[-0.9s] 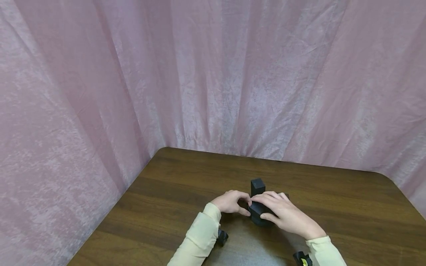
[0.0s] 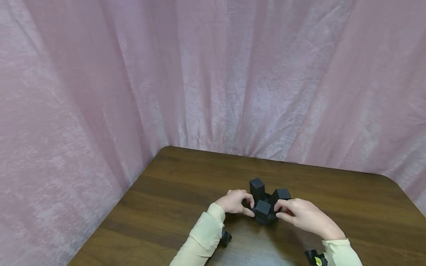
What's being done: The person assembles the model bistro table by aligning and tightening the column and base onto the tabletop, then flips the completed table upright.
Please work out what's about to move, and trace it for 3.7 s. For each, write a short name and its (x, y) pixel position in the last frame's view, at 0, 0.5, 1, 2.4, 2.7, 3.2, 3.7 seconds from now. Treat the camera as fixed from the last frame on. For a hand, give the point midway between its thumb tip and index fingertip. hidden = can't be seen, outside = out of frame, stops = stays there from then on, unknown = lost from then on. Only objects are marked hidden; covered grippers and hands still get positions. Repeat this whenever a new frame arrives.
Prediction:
black three-legged model table with a round top: (266, 206) (266, 206) (266, 199) (266, 197) (266, 202) (265, 207) (265, 207)
left hand: (250, 212) (250, 211) (252, 202) (257, 182) (258, 184) stops
right hand: (273, 214) (272, 221) (273, 209) (273, 186) (272, 188) stops

